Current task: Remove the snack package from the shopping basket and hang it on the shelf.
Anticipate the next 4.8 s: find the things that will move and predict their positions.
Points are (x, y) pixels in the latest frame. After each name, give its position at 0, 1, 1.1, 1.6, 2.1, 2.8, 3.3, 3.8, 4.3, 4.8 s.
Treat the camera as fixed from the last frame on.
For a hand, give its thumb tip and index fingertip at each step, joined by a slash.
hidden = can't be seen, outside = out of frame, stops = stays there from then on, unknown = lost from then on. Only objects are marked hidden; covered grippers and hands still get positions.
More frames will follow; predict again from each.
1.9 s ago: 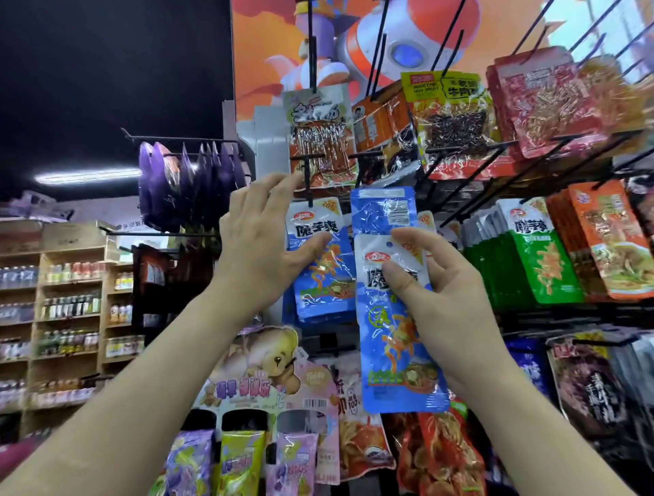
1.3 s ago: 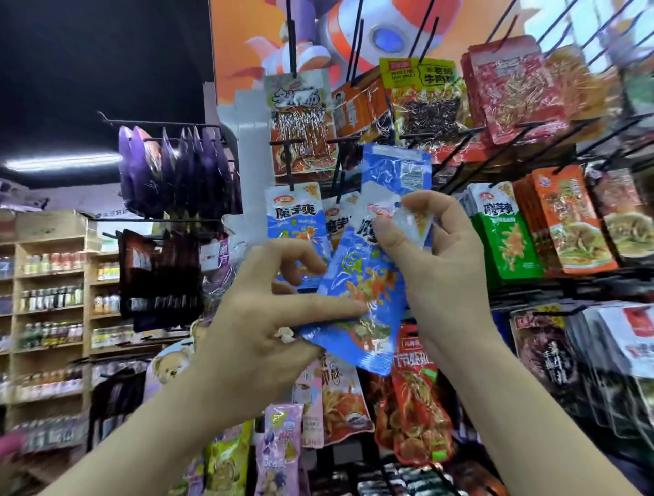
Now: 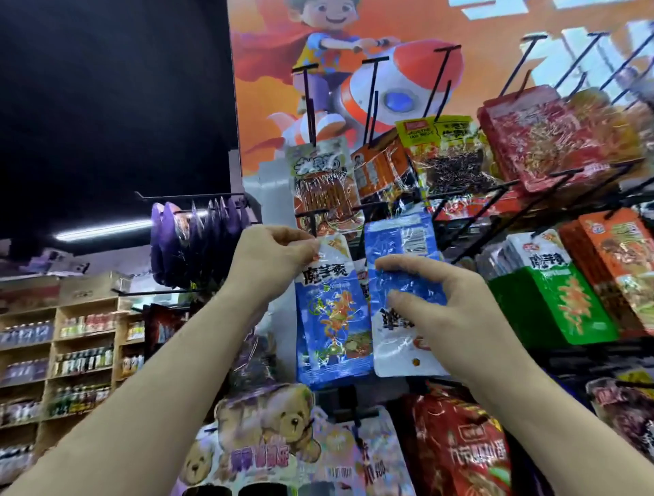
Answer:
blue konjac snack packet: (333, 307) (340, 324) (340, 324) (340, 324) (327, 320) (331, 321) hidden hidden hidden hidden
blue konjac snack packet: (407, 294) (336, 222) (314, 225) (302, 217) (352, 229) (376, 264) (345, 317) (336, 316) (323, 307) (325, 300)
left hand: (319, 242)/(317, 246) (337, 298)/(317, 248) (336, 299)/(320, 252) (334, 305)/(344, 277) (321, 296)/(301, 255) (314, 274)/(305, 241) (329, 291)/(320, 255) (329, 244)/(328, 240) (302, 243)/(307, 237) (315, 235)/(312, 242)
right hand: (386, 292)/(370, 266) (375, 261)/(339, 245) (343, 247)/(327, 244) (332, 241)/(321, 246) (352, 268)/(334, 253) (391, 297)/(414, 202) (384, 267)/(362, 228) (330, 269)/(328, 238) (321, 256)/(315, 237) (320, 246)/(319, 243)

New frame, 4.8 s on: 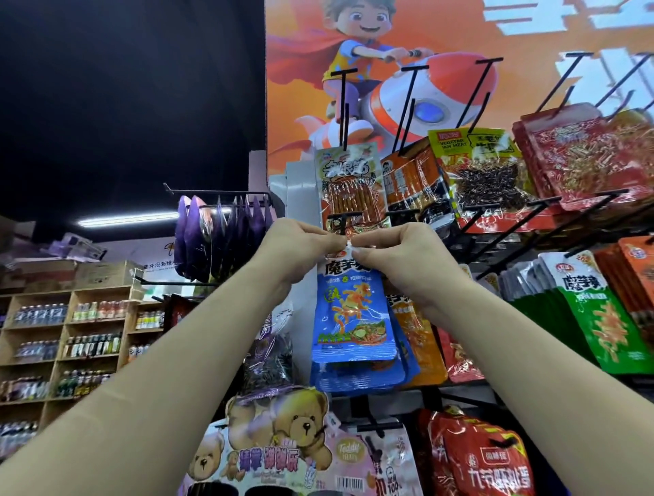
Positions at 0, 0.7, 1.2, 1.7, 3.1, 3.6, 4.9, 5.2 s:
blue konjac snack packet: (350, 304) (355, 316) stops
left hand: (343, 238)/(340, 244) (365, 284)/(335, 267) (355, 289)/(317, 246) (352, 283)/(314, 247) unknown
right hand: (349, 249)/(348, 245) (355, 290)/(365, 269) (356, 313)/(378, 249) (348, 302)/(365, 249) unknown

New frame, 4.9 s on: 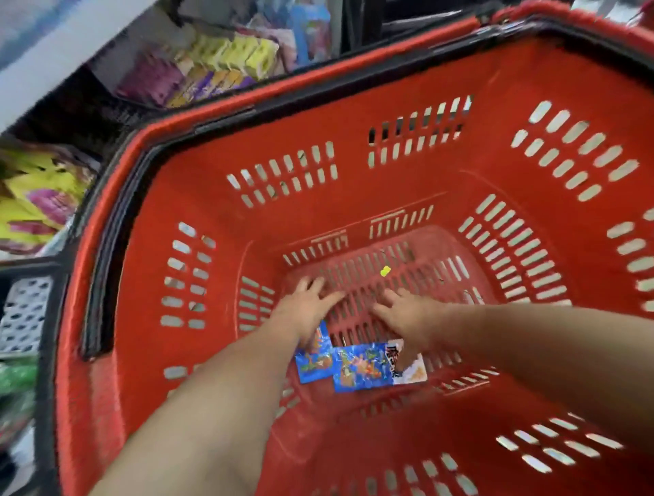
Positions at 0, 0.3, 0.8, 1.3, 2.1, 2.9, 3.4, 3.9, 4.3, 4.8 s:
blue konjac snack packet: (312, 348) (313, 342) (342, 333) (422, 130) hidden hidden hidden hidden hidden hidden
blue konjac snack packet: (378, 365) (377, 368) (391, 290) outside hidden hidden hidden hidden hidden hidden
left hand: (306, 349)/(340, 288) (306, 332)/(317, 300) (346, 307)/(341, 295) (361, 89)/(343, 73) unknown
right hand: (399, 369)/(374, 305) (402, 367)/(389, 331) (397, 281)/(401, 270) outside unknown

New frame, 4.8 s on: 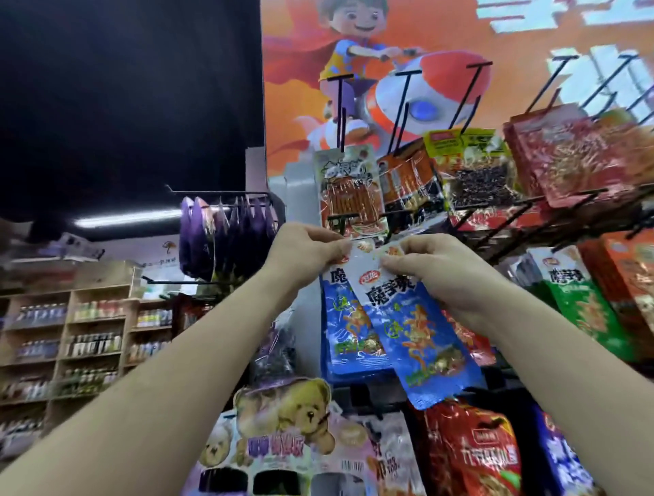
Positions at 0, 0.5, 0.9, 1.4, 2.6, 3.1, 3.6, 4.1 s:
blue konjac snack packet: (349, 312) (334, 310) (336, 314) hidden hidden hidden hidden hidden
blue konjac snack packet: (411, 325) (382, 329) (373, 309) (351, 307) (333, 326) stops
left hand: (352, 243)/(348, 243) (345, 244)/(345, 251) (339, 248)/(332, 245) (348, 262)/(340, 239) (380, 324)/(362, 274) (367, 328)/(356, 278) (364, 327)/(320, 273) (367, 340)/(336, 271)
right hand: (374, 260)/(377, 270) (357, 268)/(362, 279) (365, 244)/(369, 258) (347, 245)/(356, 263) (343, 245)/(344, 249) (341, 248)/(341, 248) (346, 301)/(349, 274) (352, 320)/(365, 271)

